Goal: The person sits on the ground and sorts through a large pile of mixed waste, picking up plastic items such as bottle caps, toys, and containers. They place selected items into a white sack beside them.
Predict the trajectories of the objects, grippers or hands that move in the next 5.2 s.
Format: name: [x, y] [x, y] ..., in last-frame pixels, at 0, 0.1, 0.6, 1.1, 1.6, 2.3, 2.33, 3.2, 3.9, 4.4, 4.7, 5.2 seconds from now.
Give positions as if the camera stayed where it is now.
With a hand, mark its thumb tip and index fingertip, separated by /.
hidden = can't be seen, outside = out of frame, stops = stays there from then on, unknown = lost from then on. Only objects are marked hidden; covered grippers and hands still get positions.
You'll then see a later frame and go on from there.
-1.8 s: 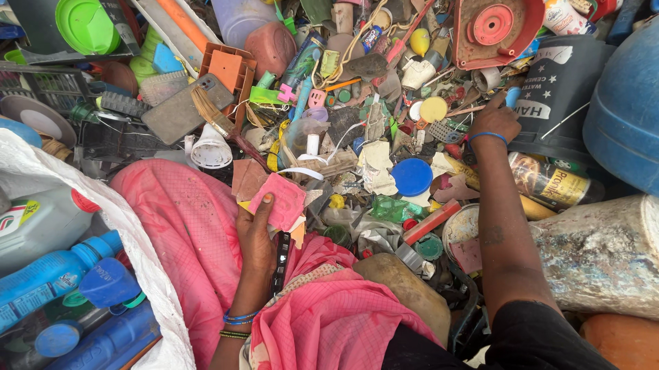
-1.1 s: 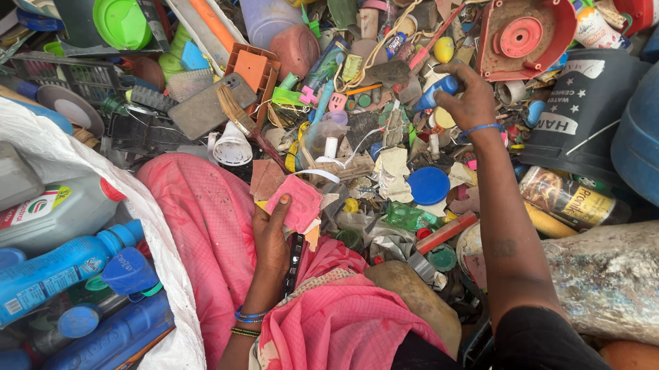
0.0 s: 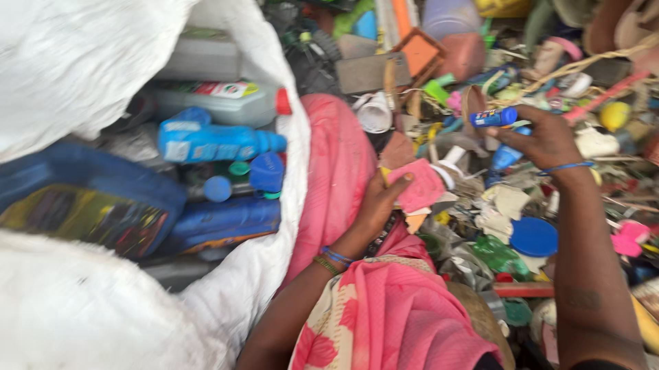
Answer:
bunch of flat pink plastic scraps: [414, 183] [416, 181] [414, 182] [416, 180] [406, 190] [420, 192] [419, 193] [422, 191] [422, 166] [420, 191] [430, 191] [429, 193]
small tapered blue bottle: [510, 151] [487, 130] [399, 124] [397, 99] [239, 141] [250, 187] stops
blue glue stick tube: [493, 118] [420, 104] [367, 121] [363, 82] [205, 189] [213, 198] stops
teal cap with grey bottle neck: hidden hidden hidden hidden hidden [556, 113] [558, 111] [534, 122] [157, 88] [209, 100] stops
round brown lid: [473, 108] [434, 116] stops
left hand: [408, 178]/[412, 170] [410, 174]/[412, 171] [408, 176]/[408, 166] [409, 174]/[410, 166] [404, 173]/[407, 157] [416, 183]/[417, 170] [416, 184]/[416, 170] [419, 184]/[417, 167] [402, 177]/[402, 164] [421, 183]/[422, 175] [430, 186]/[427, 174] [427, 185]/[425, 169]
right hand: [496, 137]/[501, 124] [464, 112]/[470, 103] [373, 121]/[355, 94] [358, 104]/[351, 73] [248, 165]/[219, 136] [546, 119]/[559, 104] [550, 116]/[563, 100] [528, 126]/[532, 113] [232, 132]/[213, 71] [481, 147]/[494, 118] [599, 203]/[635, 205] [471, 140]/[495, 120]

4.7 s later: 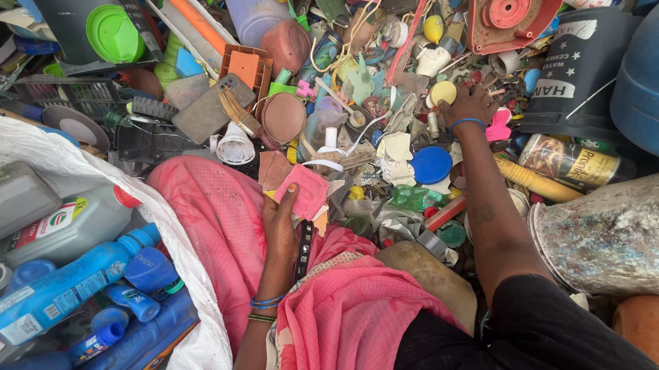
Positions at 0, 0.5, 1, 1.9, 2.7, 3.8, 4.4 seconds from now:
mint green plastic shard: [357, 80] [357, 80] [357, 80] [384, 38] [379, 112] [366, 149] [366, 149]
left hand: [293, 188]/[289, 175] [290, 190]/[283, 174] [286, 194]/[283, 178] [289, 195]/[286, 182] [286, 195]/[285, 181] [288, 194]/[287, 182] [269, 192]/[281, 179]
right hand: [437, 105]/[460, 91] [310, 119]/[318, 91] [382, 81]/[381, 69] [378, 52]/[382, 32] [378, 123]/[390, 95] [371, 94]/[382, 97] [366, 78]/[374, 84]

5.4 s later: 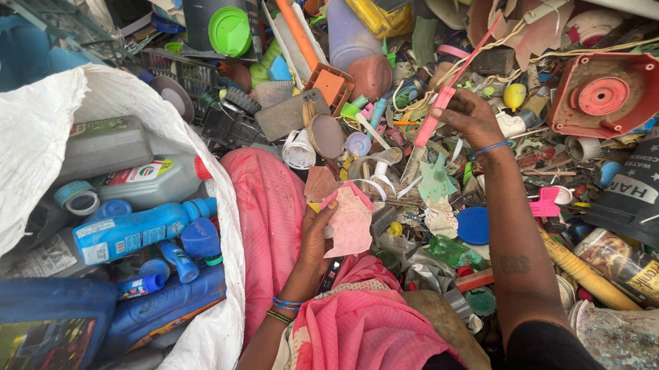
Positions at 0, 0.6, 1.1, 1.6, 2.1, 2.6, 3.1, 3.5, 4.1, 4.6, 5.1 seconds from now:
pink toy knife: [445, 97] [388, 147] [390, 160] [383, 160] [378, 163] [370, 164] [412, 130] [403, 141] [351, 142] [355, 151] [337, 162]
right hand: [438, 115]/[437, 95] [396, 159]/[393, 135] [392, 176]/[400, 159] [386, 170]/[393, 156] [384, 174]/[387, 154] [382, 176]/[377, 154] [422, 137]/[433, 112] [425, 147]/[430, 129] [374, 139]/[370, 130] [383, 147]/[387, 130] [353, 160]/[353, 140]

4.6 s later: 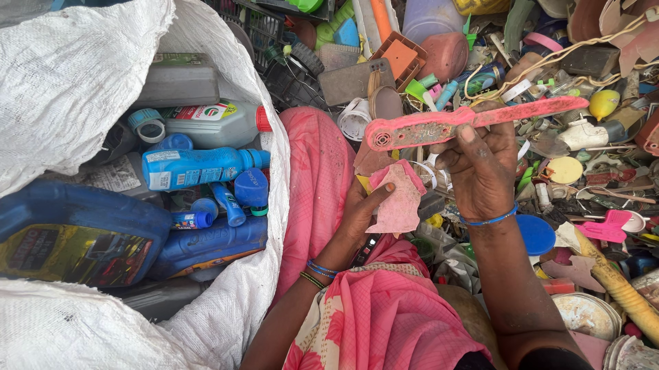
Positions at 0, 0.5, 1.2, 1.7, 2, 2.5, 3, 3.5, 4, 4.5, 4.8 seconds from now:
bunch of flat pink plastic scraps: [377, 165] [370, 163] [383, 163] [380, 165] [377, 166] [371, 165] [375, 163] [378, 164] [395, 167] [400, 164] [394, 162]
pale pink plastic shard: [397, 202] [395, 207] [409, 214] [404, 212] [404, 211] [398, 206] [396, 219] hidden hidden hidden hidden
pink toy knife: [465, 119] [419, 135] [399, 168] [396, 173] [394, 174] [388, 168] [392, 167] [390, 170] [388, 162] [388, 159] [381, 160]
dirty peach plastic piece: [523, 68] [523, 68] [523, 68] [523, 68] [537, 98] [434, 180] [415, 190] [408, 202] [402, 203] [400, 203] [392, 204]
round pink lid: [544, 42] [544, 42] [544, 42] [544, 42] [544, 42] [544, 42] [544, 42] [549, 42] [542, 30] [438, 161] [440, 168]
twisted cream cord: [554, 56] [554, 56] [554, 56] [575, 53] [580, 66] [603, 60] stops
right hand: [466, 129]/[473, 111] [424, 138]/[427, 118] [403, 172]/[407, 152] [535, 87]/[544, 77] [561, 90]/[552, 93] [454, 164]/[445, 164] [396, 214]/[399, 201] [524, 66]/[534, 53] [535, 60]/[550, 44] [464, 156]/[466, 143] [467, 162]/[466, 151]

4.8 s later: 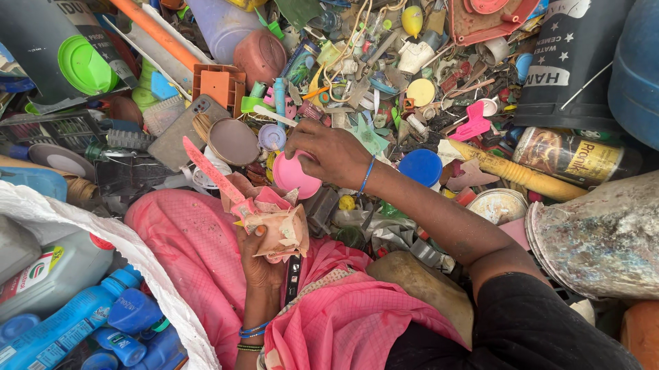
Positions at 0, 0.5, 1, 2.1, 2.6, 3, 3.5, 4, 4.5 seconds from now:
bunch of flat pink plastic scraps: [253, 196] [266, 204] [271, 205] [267, 207] [264, 209] [266, 211] [251, 216] [228, 196] [241, 189]
pink toy knife: [241, 202] [250, 204] [254, 206] [251, 208] [250, 207] [250, 209] [241, 212] [237, 189] [249, 184]
dirty peach plastic piece: [278, 232] [283, 238] [286, 238] [281, 236] [275, 238] [276, 240] [264, 245] [261, 229] [270, 228]
round pink lid: [297, 174] [298, 191] [298, 189] [291, 186] [288, 189] [288, 191] [280, 193] [277, 167] [290, 164]
white screw cap: hidden hidden hidden hidden hidden hidden hidden [199, 178] outside
left hand: [261, 229]/[251, 205] [265, 230]/[260, 207] [267, 230]/[262, 207] [265, 231]/[254, 204] [263, 233]/[253, 205] [262, 234]/[252, 207] [256, 237]/[250, 210] [256, 217]/[243, 188] [268, 216]/[257, 188]
right hand: [303, 162]/[293, 156] [309, 146]/[302, 131] [423, 113]/[435, 100] [371, 120]/[371, 109] [373, 116]/[374, 106] [370, 122]/[371, 108] [385, 127]/[388, 114] [223, 185]/[201, 165] [214, 204]/[200, 189]

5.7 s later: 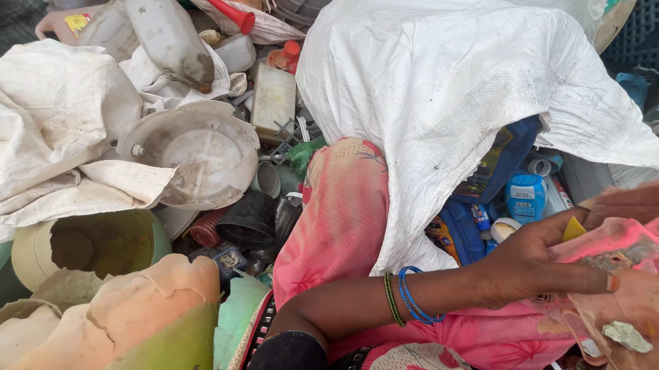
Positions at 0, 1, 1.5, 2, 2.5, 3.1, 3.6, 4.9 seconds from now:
bunch of flat pink plastic scraps: [623, 208] [227, 77] [190, 18] hidden hidden hidden hidden hidden
pink toy knife: [608, 236] [224, 79] [192, 9] hidden hidden hidden hidden hidden
dirty peach plastic piece: [623, 319] [259, 94] [219, 2] hidden hidden hidden hidden hidden
round pink lid: hidden [255, 63] [238, 30] outside hidden hidden hidden hidden
left hand: [601, 285]/[600, 244] [240, 99]/[231, 86] [202, 6]/outside [211, 14]/[211, 20] outside outside outside outside
right hand: [633, 306]/[641, 275] [529, 244]/[527, 241] unknown

